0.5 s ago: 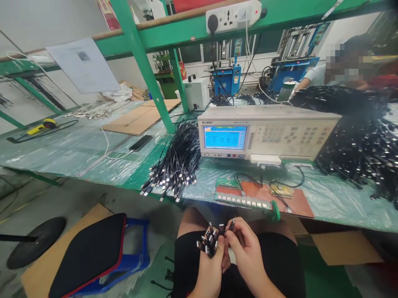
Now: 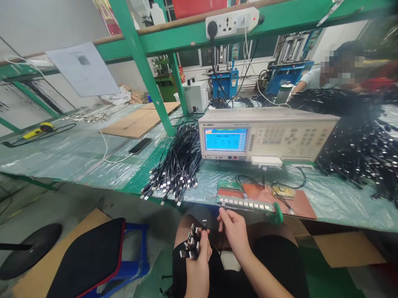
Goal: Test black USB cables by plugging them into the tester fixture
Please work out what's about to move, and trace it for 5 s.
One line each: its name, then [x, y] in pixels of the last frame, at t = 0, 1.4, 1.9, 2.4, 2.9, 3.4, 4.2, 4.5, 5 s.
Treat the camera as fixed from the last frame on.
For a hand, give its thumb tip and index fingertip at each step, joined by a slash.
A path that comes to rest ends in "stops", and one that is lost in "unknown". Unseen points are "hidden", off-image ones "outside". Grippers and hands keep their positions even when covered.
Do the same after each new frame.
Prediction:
bunch of black USB cables: [193, 243] hidden [209, 246] [218, 259] [219, 259] [212, 255] [229, 257] [222, 252] [213, 246]
black USB cable: hidden hidden [221, 232] [231, 215] stops
black USB cable: hidden hidden hidden hidden hidden [224, 236] [235, 214] stops
right hand: [221, 208]/[219, 223] [225, 207]/[225, 221] [223, 237]/[219, 238] [230, 210]/[230, 227] [230, 210]/[230, 224] [224, 239]/[224, 245] [234, 210]/[232, 223] [241, 215]/[241, 228] [250, 220]/[239, 226]

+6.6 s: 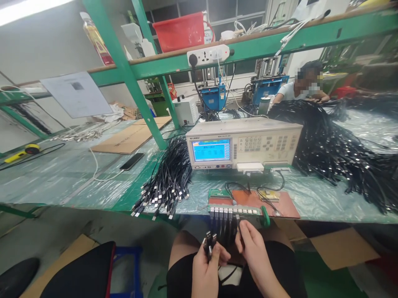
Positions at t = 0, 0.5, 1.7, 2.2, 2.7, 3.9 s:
bunch of black USB cables: [210, 245] [214, 241] [213, 239] [217, 243] [208, 244] [228, 253]
black USB cable: hidden hidden [245, 225] [240, 218] [241, 223] [241, 223]
left hand: [219, 243]/[225, 255] [221, 241]/[230, 253] [219, 244]/[226, 241] [225, 244]/[231, 245] [217, 243]/[226, 245] [227, 249]/[245, 262]
right hand: [241, 223]/[238, 236] [236, 219]/[236, 233] [245, 225]/[235, 230] [242, 217]/[242, 231] [252, 221]/[246, 229] [244, 236]/[241, 243]

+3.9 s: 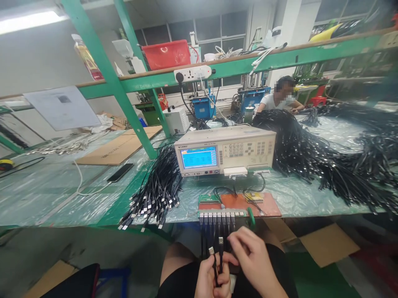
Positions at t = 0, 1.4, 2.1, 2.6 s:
bunch of black USB cables: [216, 257] [218, 238] stops
black USB cable: hidden [233, 244] [241, 222] [241, 221]
left hand: [215, 252]/[232, 264] [232, 247]/[244, 279] [208, 233]/[217, 234] [214, 228]/[220, 226]
right hand: [230, 238]/[229, 246] [229, 250]/[224, 252] [242, 219]/[242, 235] [239, 224]/[231, 230]

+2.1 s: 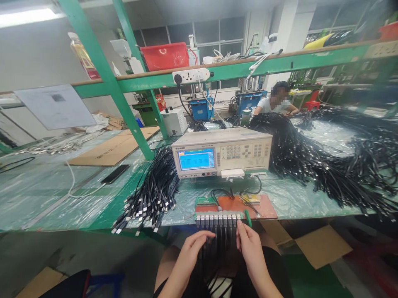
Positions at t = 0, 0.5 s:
left hand: [206, 237]/[214, 238] [211, 231]/[218, 230]
right hand: [240, 223]/[240, 239] [237, 227]/[229, 234]

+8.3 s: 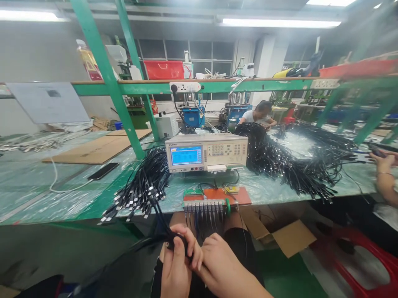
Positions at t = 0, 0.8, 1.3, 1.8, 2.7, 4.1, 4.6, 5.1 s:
bunch of black USB cables: [171, 236] [163, 233] [177, 237] [189, 237] [212, 226] hidden hidden [209, 236]
black USB cable: [243, 223] [243, 223] [243, 223] [239, 212] [242, 209] [245, 200] [244, 200] [242, 206]
black USB cable: hidden hidden hidden hidden [231, 218] [238, 205] [237, 204] [237, 208]
left hand: [179, 235]/[187, 235] [150, 219]/[168, 209] [181, 234]/[188, 225] [209, 239]/[214, 251] [226, 232]/[232, 245] unknown
right hand: [196, 264]/[200, 271] [180, 292]/[184, 275] [190, 268]/[192, 271] [238, 213]/[236, 216] [234, 216]/[230, 222] [237, 203]/[237, 214] [237, 205]/[232, 212] [237, 205]/[235, 216]

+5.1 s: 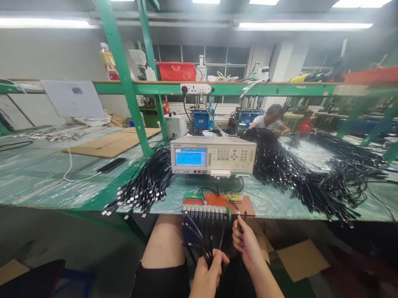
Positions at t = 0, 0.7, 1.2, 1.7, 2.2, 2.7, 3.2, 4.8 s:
bunch of black USB cables: [205, 247] [210, 251] [199, 243] [208, 244] [208, 244] [207, 247] [210, 239] [205, 240]
black USB cable: [244, 219] [246, 229] [249, 222] hidden hidden hidden hidden hidden
black USB cable: [239, 219] [244, 234] [247, 225] hidden hidden hidden hidden hidden
left hand: [221, 251]/[227, 266] [223, 251]/[230, 264] [213, 247]/[216, 254] [214, 252]/[216, 249] [213, 256]/[218, 251] [213, 258]/[220, 266] [218, 252]/[224, 261] [212, 245]/[218, 259]
right hand: [239, 216]/[236, 228] [235, 226]/[231, 232] [239, 218]/[239, 229] unknown

